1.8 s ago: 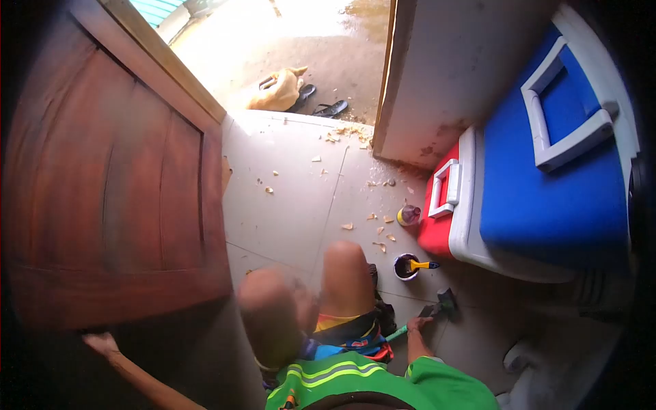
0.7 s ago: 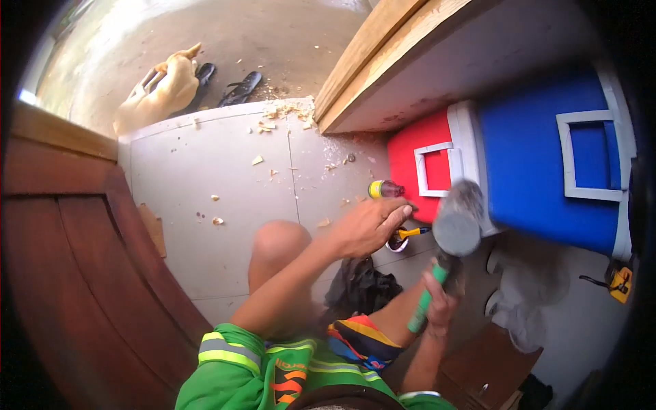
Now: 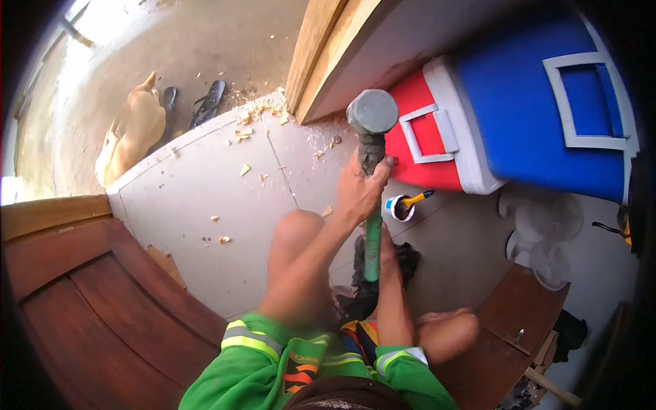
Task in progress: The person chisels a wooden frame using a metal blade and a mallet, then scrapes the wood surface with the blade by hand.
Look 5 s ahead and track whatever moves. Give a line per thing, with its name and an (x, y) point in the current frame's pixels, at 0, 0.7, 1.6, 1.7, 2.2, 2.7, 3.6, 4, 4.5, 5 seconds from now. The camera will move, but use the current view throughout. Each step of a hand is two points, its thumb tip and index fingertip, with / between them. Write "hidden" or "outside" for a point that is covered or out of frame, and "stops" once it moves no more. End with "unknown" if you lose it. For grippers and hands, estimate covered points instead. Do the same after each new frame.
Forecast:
mallet with green handle: (372, 164) (306, 178) (376, 197) (381, 194) (347, 195) (348, 197) (351, 179) (415, 133) (477, 140) (419, 96)
flat metal blade: hidden hidden hidden (293, 217) (305, 112) (274, 190) (290, 96) (295, 64) (297, 41) (288, 23)
left hand: (388, 160)/(380, 161) (311, 176)/(299, 172) (294, 218)/(297, 208) (295, 215)/(298, 209) (306, 126)/(308, 93) (275, 170)/(284, 166) (271, 90)/(280, 66) (272, 61)/(277, 33) (301, 30)/(298, 16) (310, 11)/(296, 14)
right hand: (377, 210)/(365, 209) (321, 190)/(295, 186) (369, 201)/(367, 203) (373, 200)/(370, 201) (339, 204)/(339, 205) (340, 203)/(340, 207) (348, 188)/(343, 190) (403, 153)/(401, 139) (462, 158)/(471, 127) (418, 118)/(427, 54)

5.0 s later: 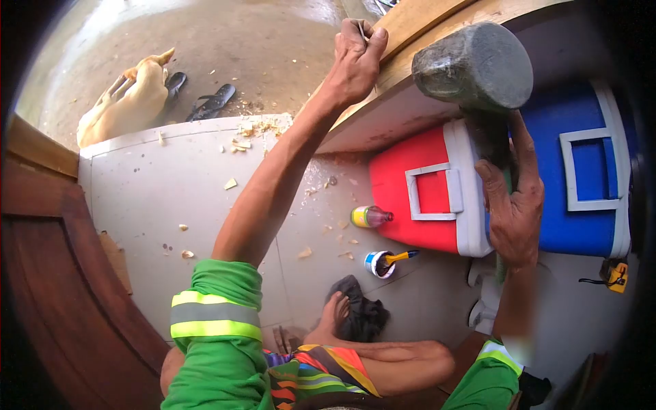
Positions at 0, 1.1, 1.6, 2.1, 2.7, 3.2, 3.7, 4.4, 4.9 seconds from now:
mallet with green handle: (490, 138) (485, 190) (448, 250) (444, 253) (436, 252) (429, 247) (472, 222) (463, 63) (449, 52)
flat metal blade: (363, 33) (288, 174) (290, 186) (297, 155) (340, 105) (365, 66) (379, 70) (364, 66) (365, 61)
left hand: (383, 32)/(363, 31) (287, 104)/(291, 103) (277, 190)/(286, 173) (281, 155)/(279, 150) (332, 96)/(331, 85) (378, 59)/(361, 34) (391, 76)/(383, 44) (386, 72)/(375, 45) (390, 70)/(377, 41)
right hand: (482, 160)/(507, 103) (477, 216)/(496, 168) (443, 266)/(454, 239) (442, 269)/(450, 244) (432, 267)/(442, 239) (426, 261)/(435, 232) (464, 239)/(474, 210) (475, 102)/(454, 44) (480, 82)/(459, 30)

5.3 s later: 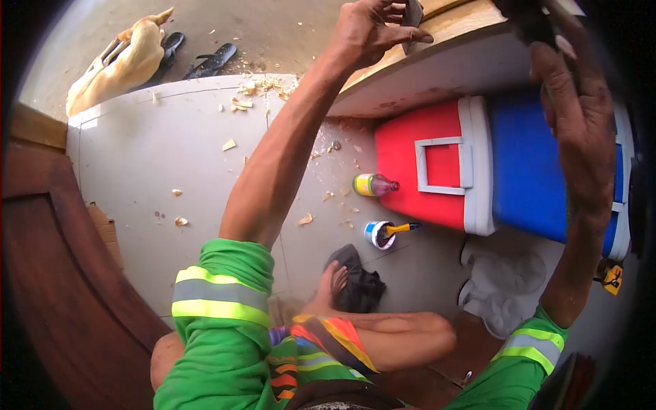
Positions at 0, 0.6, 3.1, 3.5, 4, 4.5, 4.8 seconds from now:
mallet with green handle: (535, 26) (540, 42) (555, 79) (545, 79) (534, 88) (536, 94) (539, 98)
flat metal blade: (411, 23) (414, 31) (409, 48) (401, 47) (380, 51) (380, 46) (388, 45)
left hand: (425, 37)/(416, 8) (428, 39)/(424, 11) (436, 41)/(427, 28) (406, 23)/(404, 4) (377, 15)/(388, 16) outside/(400, 3) (406, 2)/outside
right hand: (539, 57)/(531, 11) (545, 81)/(541, 40) (560, 105)/(551, 80) (546, 104)/(542, 77) (537, 115)/(542, 76) (539, 126)/(544, 84) (542, 133)/(549, 89)

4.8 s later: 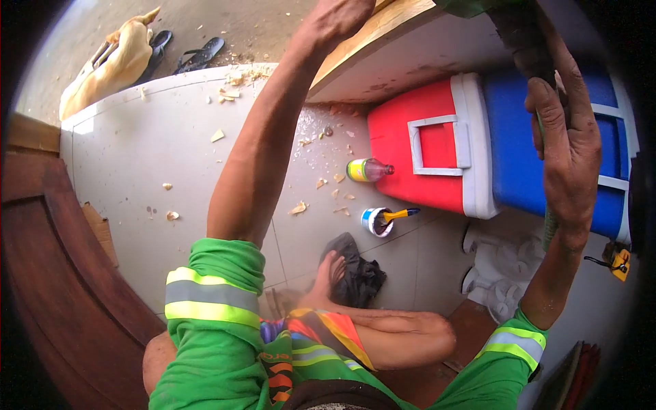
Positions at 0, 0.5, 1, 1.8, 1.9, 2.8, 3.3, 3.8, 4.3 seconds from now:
mallet with green handle: (531, 56) (543, 58) (549, 51) (532, 28) (542, 29) (536, 24) (515, 9) (547, 24) (514, 8)
flat metal blade: (366, 18) (380, 14) (393, 17) (372, 17) (379, 18) (382, 17) (375, 16) (379, 18) (390, 19)
left hand: outside outside (410, 3)/outside (385, 14)/outside (395, 5)/outside (394, 7)/outside (390, 10)/outside (394, 8)/outside (409, 4)/outside
right hand: (539, 93)/(541, 47) (547, 95)/(549, 46) (554, 88)/(558, 37) (538, 52)/(523, 26) (550, 55)/(534, 33) (529, 54)/(521, 33) (520, 38)/outside (552, 56)/(547, 20) (515, 41)/(507, 10)

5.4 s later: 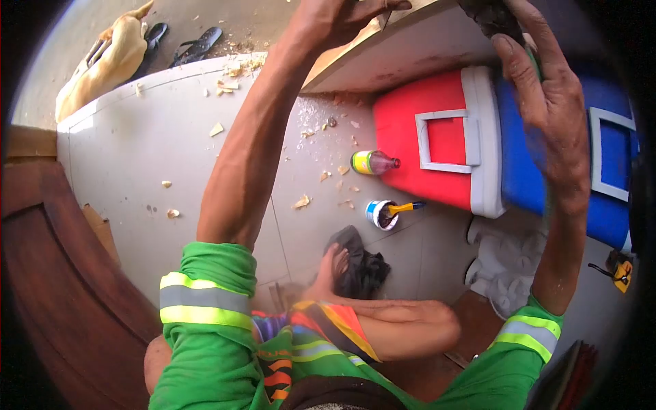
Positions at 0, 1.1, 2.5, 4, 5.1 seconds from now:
mallet with green handle: (502, 26) (555, 33) (513, 44) (524, 43) (514, 35)
flat metal blade: (385, 14) (378, 18) (374, 27) (376, 27) (380, 20)
left hand: (405, 1)/outside (396, 4)/outside (389, 10)/outside (388, 15)/outside (393, 6)/outside
right hand: (572, 67)/(558, 25) (554, 65)/(546, 27) (514, 67)/(513, 25) (529, 82)/(531, 34) (519, 78)/(520, 25)

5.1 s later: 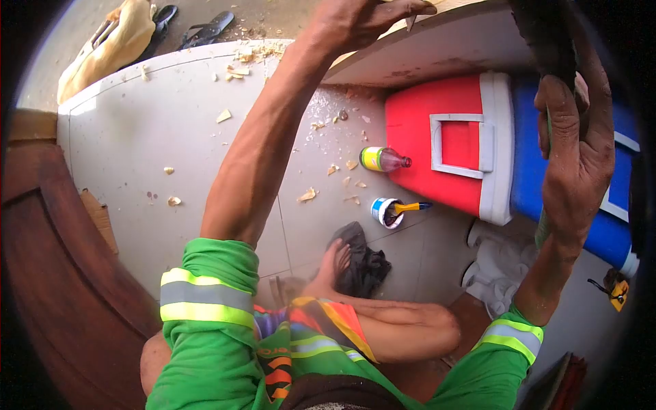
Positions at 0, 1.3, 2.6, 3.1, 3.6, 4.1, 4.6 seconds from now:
mallet with green handle: (551, 53) (519, 54) (524, 56) (503, 44) (463, 42) (426, 46) (426, 84)
flat metal blade: (412, 15) (395, 17) (397, 23) (387, 17) (369, 16) (351, 29) (337, 40)
left hand: (427, 3)/outside (406, 12)/outside (412, 14)/outside (393, 14)/outside (380, 21)/outside (379, 28)/outside (341, 52)/(335, 31)
right hand: (551, 96)/(558, 45) (534, 91)/(532, 37) (520, 88)/(523, 39) (495, 74)/(489, 16) (477, 67)/(473, 13) (442, 72)/(435, 23) (437, 119)/(437, 68)

